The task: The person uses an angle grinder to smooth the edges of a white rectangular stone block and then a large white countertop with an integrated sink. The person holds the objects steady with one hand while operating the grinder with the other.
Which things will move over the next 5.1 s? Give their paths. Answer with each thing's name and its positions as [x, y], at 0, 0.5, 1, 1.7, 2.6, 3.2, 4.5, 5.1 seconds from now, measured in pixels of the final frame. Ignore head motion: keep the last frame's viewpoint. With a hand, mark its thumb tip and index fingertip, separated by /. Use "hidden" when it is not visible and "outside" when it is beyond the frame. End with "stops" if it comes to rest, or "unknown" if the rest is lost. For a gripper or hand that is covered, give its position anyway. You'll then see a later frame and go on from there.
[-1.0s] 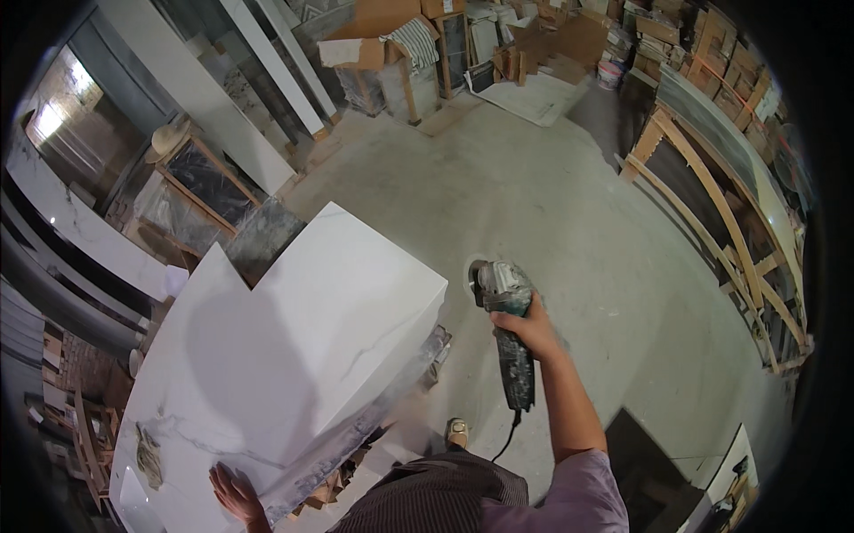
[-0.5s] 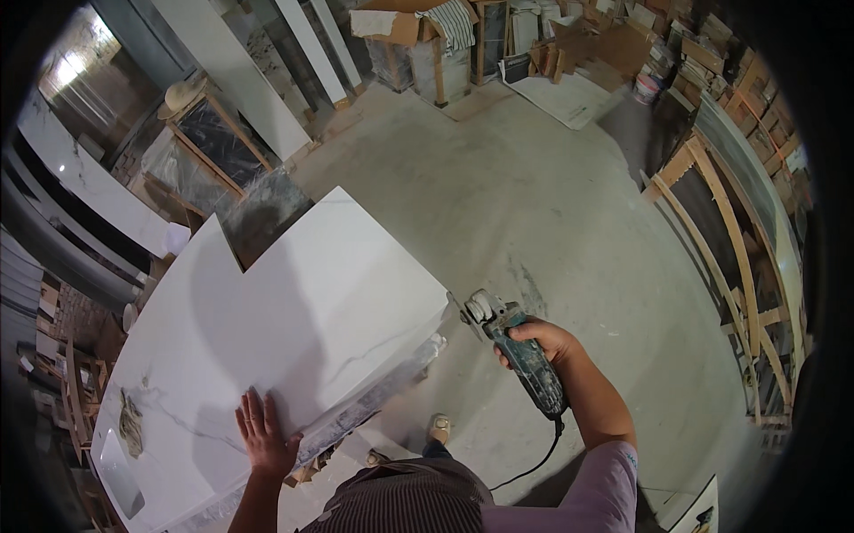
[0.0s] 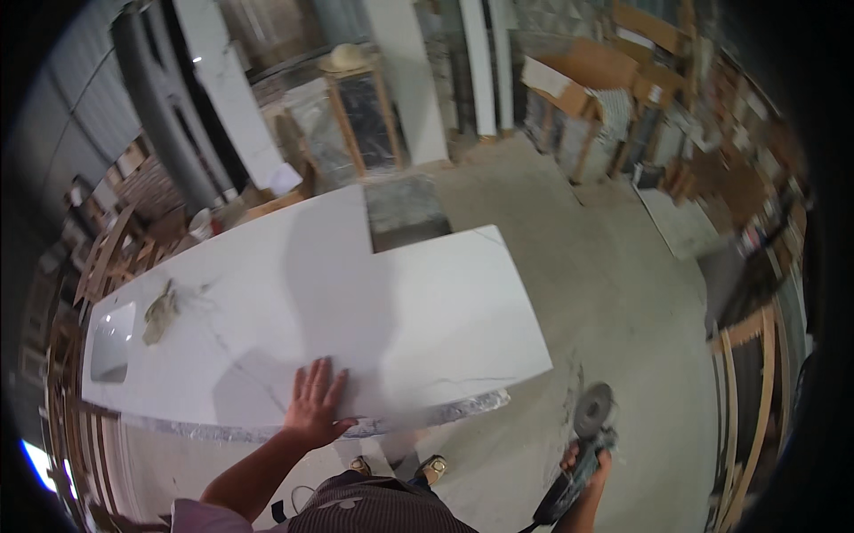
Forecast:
teal angle grinder: [579, 464] [591, 484] outside outside hidden hidden outside hidden
left hand: [354, 425]/[342, 372] [434, 473]/[450, 416] outside [292, 506]/[298, 501] outside outside outside outside
right hand: [605, 453]/[578, 441] [627, 480]/[611, 456] outside outside unknown

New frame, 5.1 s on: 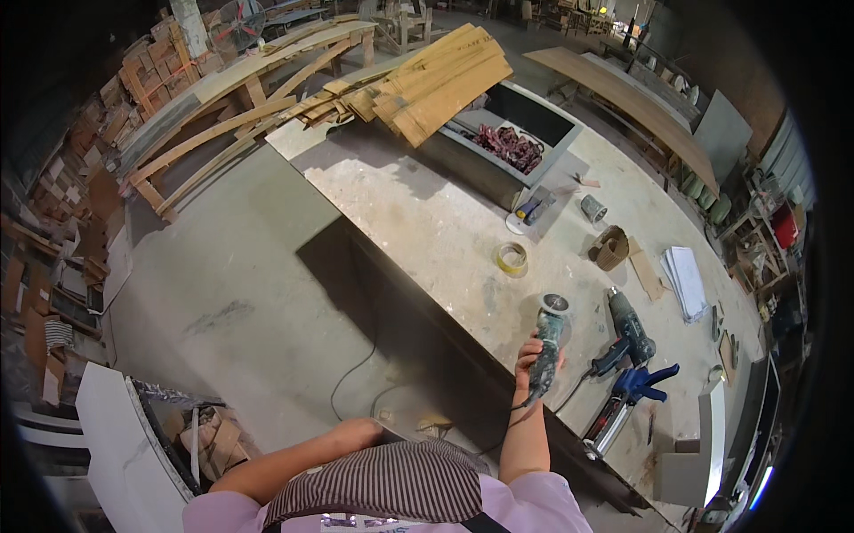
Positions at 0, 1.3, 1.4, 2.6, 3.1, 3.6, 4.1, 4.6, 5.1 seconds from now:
orange and white round polishing pad: hidden hidden hidden hidden [442, 425] [457, 393] [440, 341] [468, 314] [486, 309]
left hand: [378, 444]/[377, 438] [403, 414]/[403, 410] [413, 417]/[412, 411] [432, 409]/[429, 407] [424, 401]/[425, 398] [419, 394]/[425, 388] [425, 361]/[444, 319] [463, 335]/[466, 294] [492, 352]/[492, 331]
right hand: [563, 348]/[537, 330] [430, 460]/[421, 447] [443, 452]/[440, 433] [440, 431]/[437, 428] [449, 430]/[454, 427] [477, 400]/[478, 400] [461, 395]/[467, 379] [532, 414]/[559, 402] [488, 389]/[521, 397]

